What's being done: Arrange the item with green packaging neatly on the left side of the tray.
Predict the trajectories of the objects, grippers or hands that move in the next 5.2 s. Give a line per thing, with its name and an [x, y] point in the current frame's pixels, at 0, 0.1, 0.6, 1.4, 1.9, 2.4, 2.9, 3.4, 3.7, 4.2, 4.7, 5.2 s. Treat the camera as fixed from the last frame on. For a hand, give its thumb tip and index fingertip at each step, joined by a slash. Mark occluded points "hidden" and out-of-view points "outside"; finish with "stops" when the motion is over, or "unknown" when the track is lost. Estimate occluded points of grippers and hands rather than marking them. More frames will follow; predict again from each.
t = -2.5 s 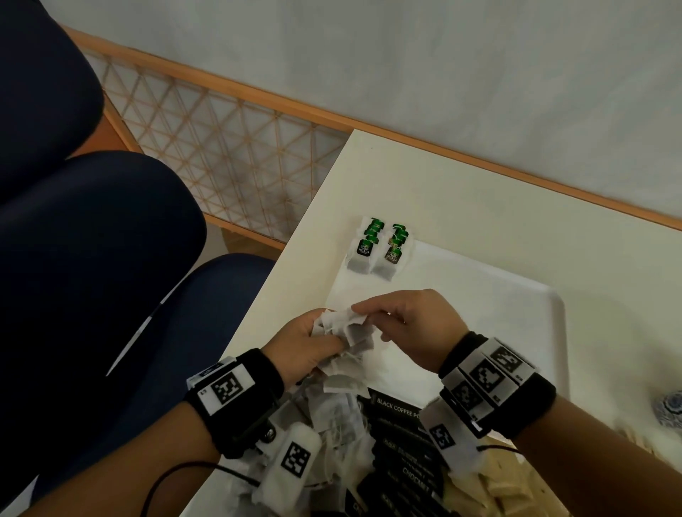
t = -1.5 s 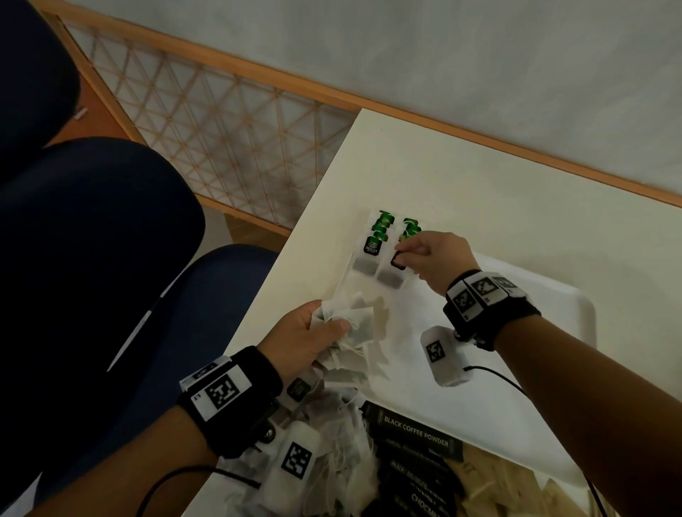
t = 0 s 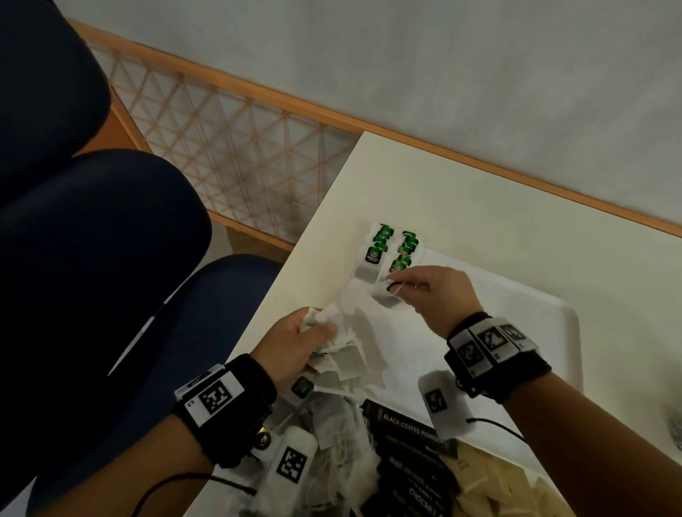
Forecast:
bunch of white tea bags: [332, 335] [331, 333] [333, 325] [349, 329] [342, 331] [340, 327] [346, 325] [345, 330] [342, 328] [329, 324] [321, 338] [333, 359]
tea bag with green tag: [388, 291] [381, 287] [371, 269] [367, 271] [367, 271] [367, 271] [367, 271] [367, 271] [367, 271] [367, 271] hidden hidden
tea bag with green tag: hidden hidden hidden [369, 316] [403, 291] [393, 282] [396, 278] [396, 278] [396, 278] hidden hidden hidden
tea bag with green tag: hidden hidden hidden hidden hidden hidden [370, 328] [387, 328] [365, 312] [368, 301] [366, 275] [362, 278]
left hand: [339, 323]/[343, 324] [337, 322]/[339, 323] [330, 315]/[339, 316] [361, 332]/[368, 316] [347, 330]/[356, 312] [339, 323]/[352, 305] [350, 327]/[364, 305] [354, 331]/[369, 322] [368, 332]/[368, 333] [341, 328]/[351, 317] [334, 309]/[319, 324] [333, 367]/[342, 350]
right hand: [395, 286]/[386, 278] [393, 278]/[378, 273] [380, 254]/[375, 251] [364, 318]/[359, 299] [414, 283]/[400, 278] [407, 266]/[393, 264] [366, 333]/[356, 306] [386, 315]/[379, 296] [367, 318]/[354, 300] [378, 289]/[366, 288] [378, 259]/[369, 257] [375, 307]/[363, 309]

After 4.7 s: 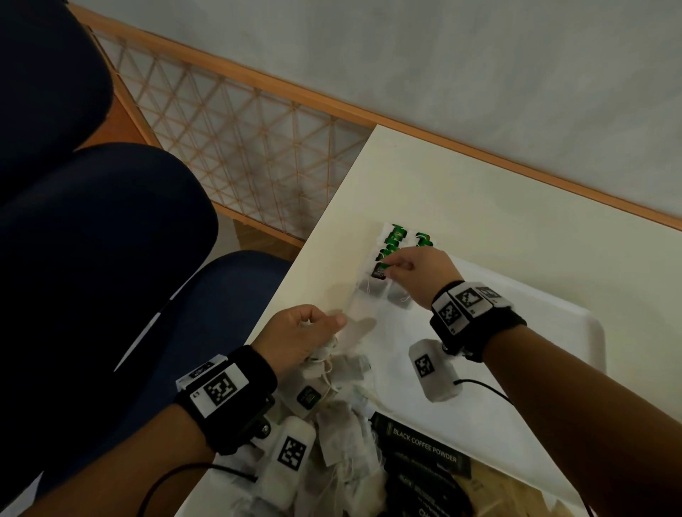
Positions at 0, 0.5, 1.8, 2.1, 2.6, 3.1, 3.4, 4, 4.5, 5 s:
bunch of white tea bags: [328, 348] [341, 369] [329, 348] [331, 350] [333, 338] [336, 315] [340, 338] [335, 321] [356, 328] [384, 331]
tea bag with green tag: hidden hidden hidden hidden hidden [375, 319] [383, 322] [402, 322] [422, 291] [422, 291]
left hand: [343, 318]/[327, 333] [341, 378]/[351, 359] [336, 350]/[342, 353] [341, 351]/[345, 354] [346, 342]/[353, 342] [358, 311]/[360, 316] [357, 307]/[364, 320] [347, 316]/[351, 301] [362, 319]/[370, 306] [395, 323]/[398, 309]
right hand: [390, 263]/[381, 261] [386, 315]/[373, 316] [373, 282]/[380, 270] [381, 268]/[377, 271] [384, 265]/[380, 269] [375, 331]/[366, 311] [391, 301]/[387, 295] [410, 307]/[400, 304] [421, 285]/[432, 276] [419, 286]/[424, 275]

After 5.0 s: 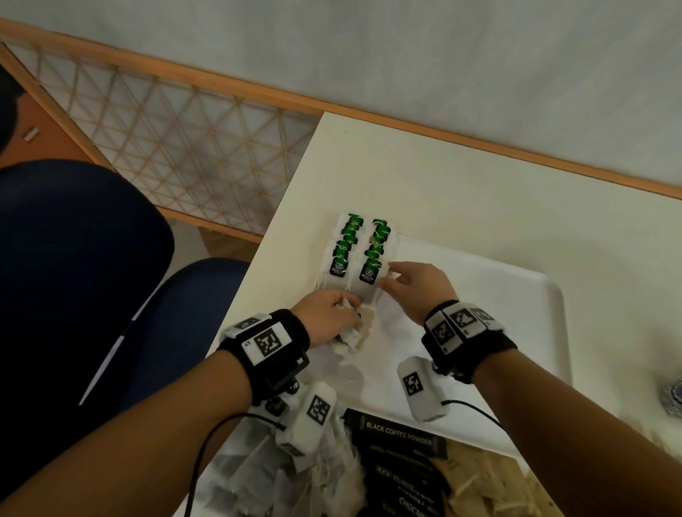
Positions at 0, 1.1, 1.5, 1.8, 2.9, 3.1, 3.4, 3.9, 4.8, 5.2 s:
bunch of white tea bags: [350, 324] [341, 329] [338, 325] [333, 332] [281, 307] [285, 308] [310, 308] hidden hidden hidden
tea bag with green tag: hidden [340, 310] [353, 295] [363, 292] [326, 291] [326, 284] stops
tea bag with green tag: hidden hidden hidden hidden hidden hidden [302, 314] [352, 309] [336, 334] [321, 340]
left hand: [359, 315]/[362, 300] [342, 327]/[343, 291] [332, 321]/[338, 296] [323, 314]/[342, 299] [278, 286]/[285, 269] [282, 287]/[294, 271] [308, 288]/[323, 269] [349, 303]/[353, 295] [329, 303]/[338, 301] [319, 314]/[319, 303]
right hand: [379, 274]/[385, 261] [347, 311]/[354, 312] [366, 295]/[370, 294] [382, 291]/[364, 282] [330, 274]/[321, 269] [327, 269]/[318, 258] [326, 304]/[311, 290] [363, 284]/[351, 281] [369, 284]/[363, 283] [329, 339]/[338, 317]

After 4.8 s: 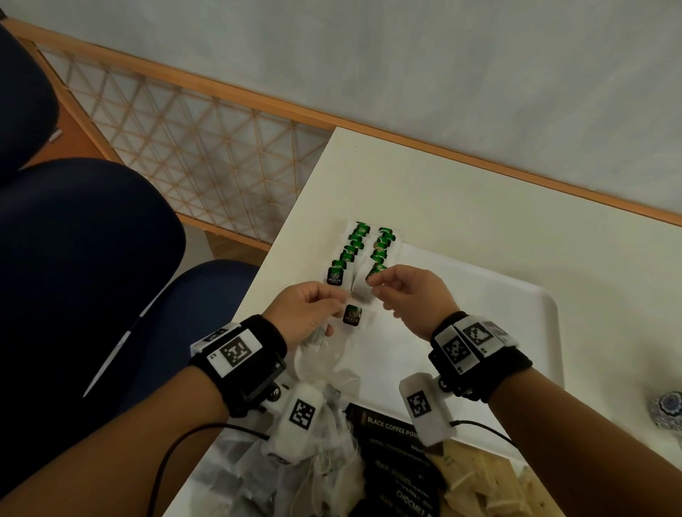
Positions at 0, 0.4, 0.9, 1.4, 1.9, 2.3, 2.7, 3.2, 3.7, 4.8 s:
tea bag with green tag: [351, 318] [338, 328] [351, 316] [363, 304] [369, 286] stops
tea bag with green tag: hidden hidden hidden hidden hidden hidden [314, 299] [341, 314] [334, 315] [334, 292]
left hand: [337, 302]/[345, 300] [327, 313]/[326, 303] [328, 310]/[334, 302] [324, 297]/[326, 287] [327, 290]/[318, 266] [333, 289]/[328, 260] [315, 257]/[321, 255] [343, 287]/[353, 290] [328, 306]/[346, 307] [342, 310]/[318, 274]
right hand: [375, 286]/[369, 284] [335, 336]/[344, 316] [327, 326]/[337, 313] [366, 299]/[366, 298] [370, 307]/[397, 301] [368, 293]/[385, 297] [376, 289]/[393, 297] [340, 312]/[350, 311] [350, 307]/[340, 301] [364, 309]/[374, 312]

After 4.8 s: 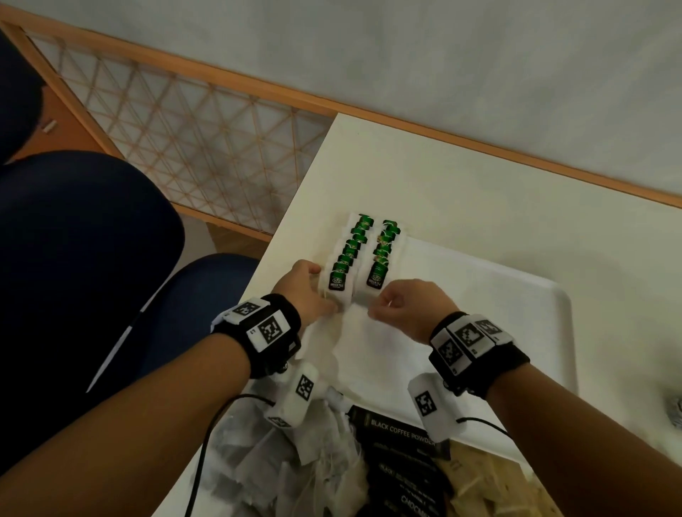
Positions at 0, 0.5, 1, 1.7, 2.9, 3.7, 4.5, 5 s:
bunch of green-tagged tea bags: hidden hidden [287, 425] [292, 427] [311, 449] [274, 337] [307, 353] [330, 380]
tea bag with green tag: hidden hidden hidden [352, 422] hidden [364, 329] [370, 287] [370, 287]
tea bag with green tag: hidden hidden hidden hidden [338, 454] [285, 331] [330, 347] [372, 372]
left hand: [344, 308]/[320, 270] [329, 305]/[317, 272] [287, 500]/[291, 421] [295, 440]/[306, 430] [334, 442]/[330, 422] [281, 329]/[279, 316] [333, 343]/[331, 339] [368, 401]/[358, 365]
right hand: [367, 308]/[379, 310] [372, 324]/[364, 324] [343, 488]/[303, 420] [350, 432]/[350, 428] [353, 417]/[358, 425] [376, 322]/[370, 323] [344, 330]/[348, 328] [375, 367]/[381, 372]

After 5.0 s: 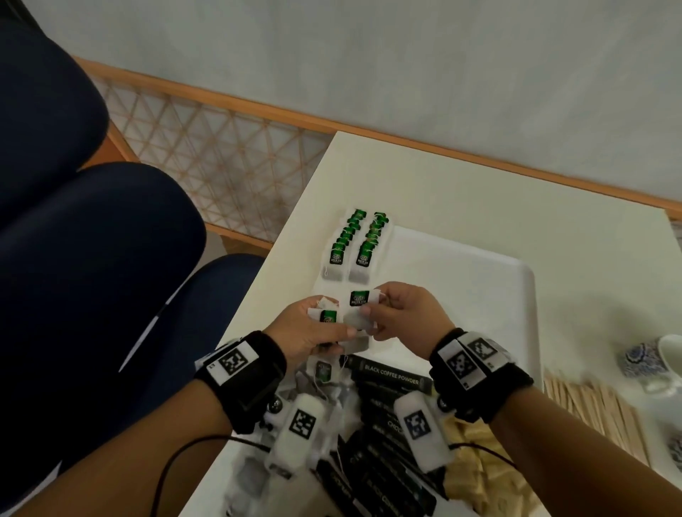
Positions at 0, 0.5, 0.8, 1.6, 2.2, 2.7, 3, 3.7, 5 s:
bunch of green-tagged tea bags: [328, 320] [349, 323] [343, 321] [271, 279] [280, 275] [294, 272] [287, 276] [298, 279] [306, 295]
tea bag with green tag: [359, 307] [390, 317] [384, 309] [337, 279] [328, 260] [322, 249] stops
tea bag with green tag: hidden hidden hidden [275, 266] [286, 255] [305, 256] [335, 262] [345, 244] [345, 244]
tea bag with green tag: hidden hidden hidden hidden hidden hidden hidden [301, 278] [317, 278]
left hand: [357, 333]/[350, 311] [371, 336]/[366, 322] [365, 331]/[362, 318] [285, 284]/[284, 269] [292, 280]/[292, 266] [312, 282]/[310, 270] [301, 277]/[300, 269] [299, 279]/[308, 273] [303, 265]/[318, 279]
right hand: [362, 309]/[367, 312] [377, 311]/[378, 314] [373, 306]/[374, 309] [352, 277]/[346, 275] [342, 259]/[343, 259] [322, 274]/[321, 273] [353, 279]/[356, 278] [359, 259]/[357, 257] [328, 274]/[326, 271]

